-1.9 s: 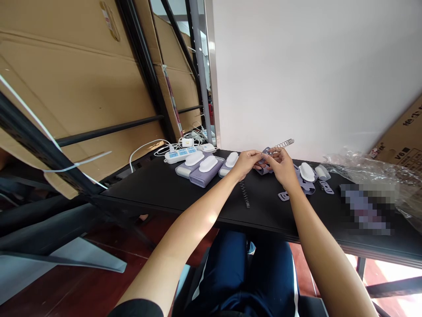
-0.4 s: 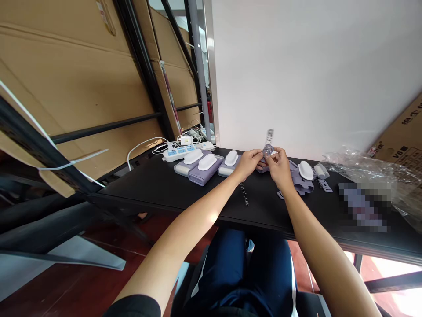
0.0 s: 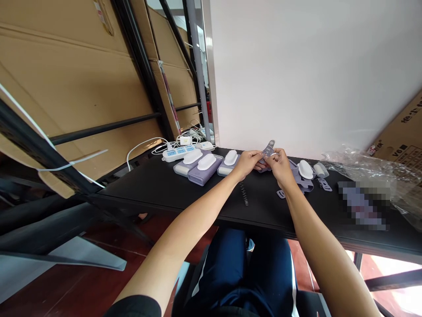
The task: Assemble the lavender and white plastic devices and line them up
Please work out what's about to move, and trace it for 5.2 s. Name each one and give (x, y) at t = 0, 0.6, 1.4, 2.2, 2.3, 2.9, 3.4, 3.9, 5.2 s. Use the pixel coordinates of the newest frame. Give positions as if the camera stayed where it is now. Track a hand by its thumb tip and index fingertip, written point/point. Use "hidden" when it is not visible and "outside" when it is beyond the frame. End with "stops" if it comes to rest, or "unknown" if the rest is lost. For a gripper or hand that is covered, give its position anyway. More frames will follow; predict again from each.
metal coil spring: (270, 146) (279, 141) (284, 150) (285, 148) (283, 148) (277, 149) (280, 146) (271, 147) (266, 156)
left hand: (264, 154)/(267, 157) (263, 154)/(265, 158) (260, 156)/(263, 161) (263, 158)/(264, 161) (263, 159)/(264, 161) (260, 159)/(263, 163) (262, 156)/(264, 158) (262, 153)/(266, 155) (266, 148)/(269, 145)
right hand: (264, 155)/(270, 153) (262, 160)/(265, 147) (262, 161)/(264, 149) (262, 161)/(264, 151) (262, 161)/(264, 152) (263, 161)/(264, 155) (261, 159)/(264, 148) (262, 155)/(265, 160) (265, 152)/(268, 153)

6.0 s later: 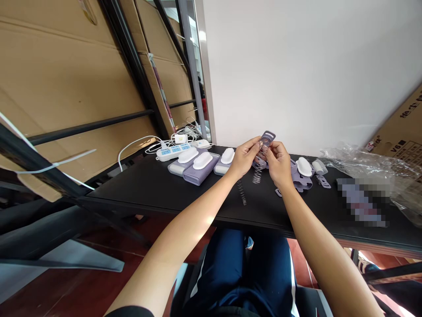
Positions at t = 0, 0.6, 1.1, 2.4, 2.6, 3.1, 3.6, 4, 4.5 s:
metal coil spring: (259, 167) (262, 171) (261, 154) (262, 138) (262, 146) (260, 148) stops
small lavender slotted plate: (266, 141) (267, 143) (264, 144) (252, 146) (251, 151) stops
left hand: (262, 142)/(265, 137) (262, 143)/(264, 139) (261, 149)/(265, 145) (256, 147)/(256, 148) (258, 151)/(255, 152) stops

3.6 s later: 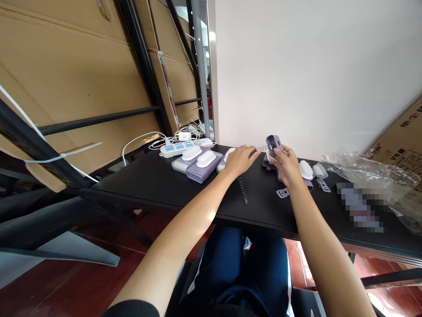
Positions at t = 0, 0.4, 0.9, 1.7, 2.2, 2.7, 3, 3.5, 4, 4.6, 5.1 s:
metal coil spring: (263, 149) (263, 149) (263, 151) (276, 150) (279, 149) (281, 150) (282, 150) (282, 148) (280, 149) (274, 152) hidden
small lavender slotted plate: (253, 152) (254, 153) (254, 153) (260, 148) (263, 148) (265, 152) (266, 153) (267, 151) (265, 149) hidden hidden
lavender end cap: (274, 145) (273, 147) (274, 148) (294, 150) (299, 149) (300, 147) (302, 146) (303, 147) (297, 147) (281, 150) (279, 150)
lavender device with white oval mount: (226, 158) (226, 158) (226, 158) (243, 160) (249, 153) (252, 155) (253, 155) (254, 154) (252, 152) (258, 155) (259, 155)
left hand: (260, 152)/(257, 154) (261, 153)/(258, 154) (261, 155)/(259, 153) (246, 170)/(246, 149) (250, 165)/(254, 143) (252, 166)/(258, 145) (253, 167)/(259, 145) (254, 166)/(259, 144) (253, 164)/(258, 142) (258, 167)/(265, 144) (259, 166)/(264, 143)
right hand: (274, 148)/(280, 146) (272, 151)/(278, 146) (270, 151)/(278, 148) (295, 142)/(299, 146) (300, 140)/(304, 145) (300, 140)/(306, 142) (303, 140)/(309, 142) (305, 140)/(309, 143) (297, 141)/(302, 142) (280, 145)/(283, 143) (273, 149)/(280, 141)

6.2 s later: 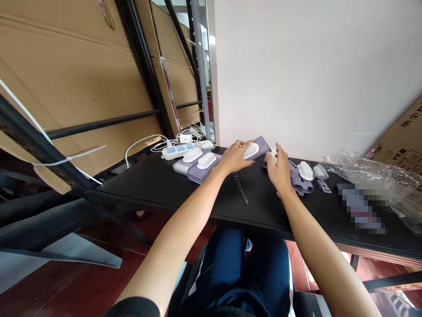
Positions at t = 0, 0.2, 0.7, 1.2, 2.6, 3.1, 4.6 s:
lavender end cap: (263, 144) (250, 144) (241, 153) hidden hidden hidden hidden
lavender device with white oval mount: (251, 151) (239, 149) (235, 160) (220, 167) stops
metal coil spring: (241, 189) (241, 189) (256, 177) (263, 177) stops
lavender hollow housing: (269, 163) (269, 163) (269, 163) (270, 161) (249, 143) (235, 138) (239, 142)
white oval mount: (274, 154) (274, 154) (274, 154) (272, 154) (269, 147) hidden (255, 171)
left hand: (253, 162)/(254, 140) (244, 157)/(237, 138) (242, 162)/(232, 149) (247, 159)/(246, 148) (241, 137)/(255, 142) (225, 134)/(243, 135) (227, 136)/(245, 138)
right hand: (270, 153)/(275, 144) (246, 172)/(245, 171) (257, 179)/(254, 171) (265, 164)/(267, 156) (264, 149)/(267, 141) (240, 178)/(247, 180) (286, 157)/(292, 156)

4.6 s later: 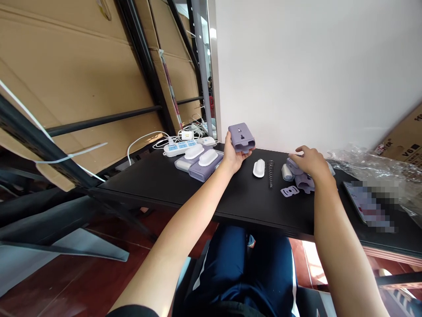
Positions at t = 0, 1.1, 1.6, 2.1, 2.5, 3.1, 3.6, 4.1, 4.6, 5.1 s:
lavender hollow housing: (241, 137) (247, 142) (248, 143) (248, 144) (249, 144) (248, 144) (248, 143) (252, 144) (268, 154) (269, 154)
white plastic insert: (287, 173) (287, 173) (287, 173) (287, 173) (285, 172) (273, 172) (273, 176) (279, 159) (290, 148) (290, 149)
white oval mount: (311, 168) (311, 168) (311, 168) (318, 170) (324, 172) (325, 175) stops
lavender end cap: (293, 164) (293, 164) (293, 164) (292, 161) (287, 161) (277, 162) stops
left hand: (229, 132)/(248, 134) (241, 136)/(247, 138) (242, 137)/(247, 139) (243, 137)/(247, 140) (244, 136)/(248, 139) (244, 136)/(247, 139) (243, 136)/(247, 140) (252, 136)/(253, 138) (268, 163)/(273, 143) (271, 162)/(274, 144)
right hand: (291, 153)/(296, 152) (316, 157)/(320, 159) (319, 166)/(328, 164) (288, 165)/(291, 157) (286, 163)/(292, 158) (272, 173)/(276, 167) (281, 163)/(286, 159) (275, 157)/(279, 156) (290, 146)/(291, 142) (290, 146)/(291, 143)

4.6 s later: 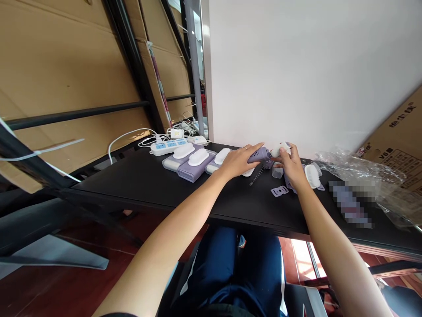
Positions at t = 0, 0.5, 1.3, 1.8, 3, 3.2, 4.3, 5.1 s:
metal coil spring: (256, 177) (256, 177) (256, 177) (256, 177) (256, 177) (256, 177) (256, 177) (270, 174)
lavender hollow housing: (259, 155) (260, 155) (264, 156) (264, 154) (255, 152) (258, 155) (244, 144) (249, 161)
white oval mount: (249, 171) (249, 171) (249, 171) (249, 171) (249, 171) (249, 171) (249, 171) (266, 174)
white plastic insert: (281, 150) (281, 150) (276, 152) (278, 150) (268, 143) (270, 146) (245, 126) hidden
clear plastic cap: (278, 172) (278, 172) (278, 172) (278, 172) (287, 155) (279, 146) (246, 125) hidden
left hand: (259, 163)/(264, 144) (263, 162)/(265, 145) (265, 164)/(267, 148) (263, 161)/(266, 144) (259, 152)/(256, 140) (262, 153)/(260, 144) (243, 134)/(246, 136) (250, 153)/(251, 153)
right hand: (281, 148)/(282, 144) (281, 147)/(282, 144) (277, 150)/(269, 152) (277, 149)/(268, 145) (285, 153)/(287, 149) (285, 148)/(282, 142) (272, 158)/(267, 152) (283, 185)/(276, 181)

